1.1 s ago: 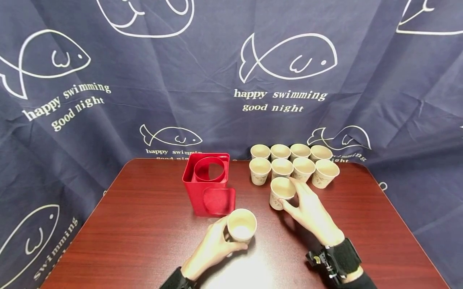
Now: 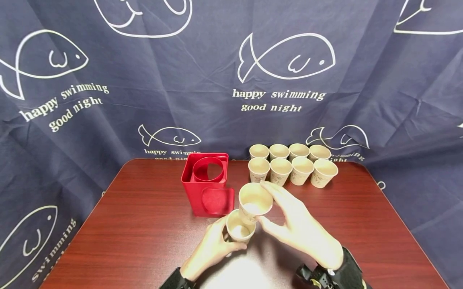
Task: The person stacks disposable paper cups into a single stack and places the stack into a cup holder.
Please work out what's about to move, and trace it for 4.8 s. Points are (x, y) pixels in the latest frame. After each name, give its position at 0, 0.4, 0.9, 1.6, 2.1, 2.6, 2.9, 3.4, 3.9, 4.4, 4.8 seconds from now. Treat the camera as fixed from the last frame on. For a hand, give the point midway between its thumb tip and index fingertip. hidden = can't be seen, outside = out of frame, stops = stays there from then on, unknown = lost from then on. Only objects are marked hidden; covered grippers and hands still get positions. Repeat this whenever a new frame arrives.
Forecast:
paper cup: (255, 202) (245, 213) (241, 221) stops
right hand: (257, 204) (246, 214) (241, 224) (240, 227) (243, 224) (272, 203) (296, 190) (323, 176) (331, 168) (330, 170) (329, 171)

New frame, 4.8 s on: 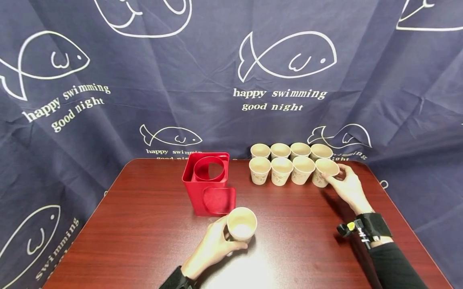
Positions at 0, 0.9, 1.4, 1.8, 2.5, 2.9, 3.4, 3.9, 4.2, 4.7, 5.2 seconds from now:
paper cup: (325, 173) (329, 177) (314, 179) (286, 189) (253, 202) (246, 210) (243, 218) (242, 222) stops
right hand: (331, 170) (335, 175) (320, 179) (291, 190) (257, 204) (248, 210) (246, 218) (244, 224) (244, 225) (244, 226) (259, 217)

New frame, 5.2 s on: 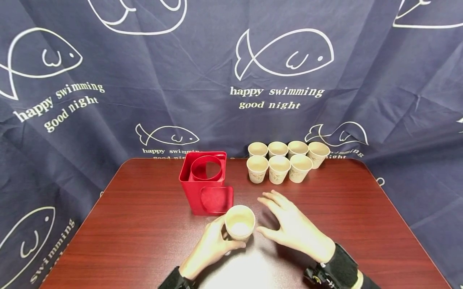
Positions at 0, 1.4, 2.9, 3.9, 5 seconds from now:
paper cup: (300, 169) (300, 169) (300, 168) (306, 180) (263, 200)
right hand: (257, 216) (298, 173) (301, 168) (309, 181) (265, 203)

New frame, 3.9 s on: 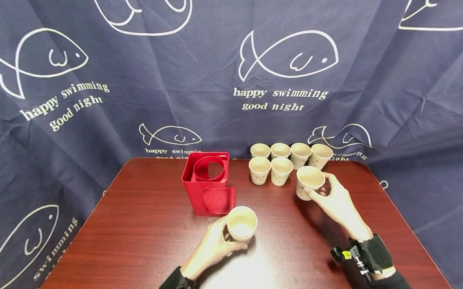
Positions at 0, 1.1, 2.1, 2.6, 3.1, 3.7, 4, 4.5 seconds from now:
paper cup: (310, 182) (266, 201) (242, 217) (242, 221) stops
right hand: (312, 183) (268, 205) (241, 219) (242, 225) (244, 222) (258, 209) (269, 196) (278, 179)

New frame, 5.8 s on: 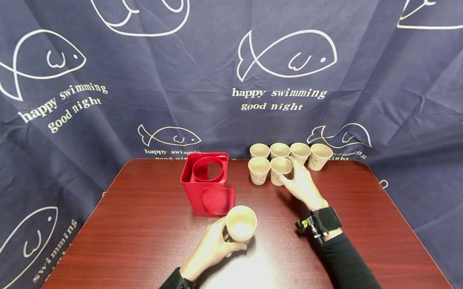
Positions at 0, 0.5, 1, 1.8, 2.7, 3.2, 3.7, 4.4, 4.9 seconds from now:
paper cup: (281, 170) (281, 171) (282, 176) (269, 189) (247, 204) (242, 215) (241, 220) stops
right hand: (281, 167) (283, 166) (286, 171) (272, 185) (251, 202) (245, 212) (242, 221) (243, 222) (253, 206)

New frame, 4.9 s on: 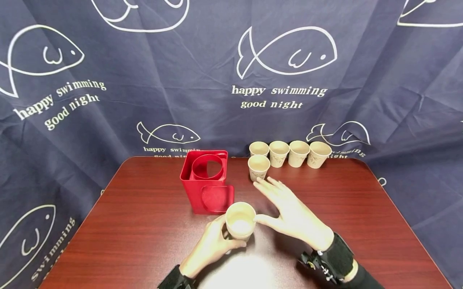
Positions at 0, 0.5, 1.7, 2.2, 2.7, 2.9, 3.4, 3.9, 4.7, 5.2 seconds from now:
paper cup: (258, 167) (258, 167) (258, 169) (257, 168) (257, 169) (256, 171) (248, 182) (253, 193) (254, 184) (243, 203)
right hand: (252, 204) (258, 186) (259, 165) (258, 171) (259, 176) (259, 178) (256, 192) (257, 198) (261, 199) (253, 214)

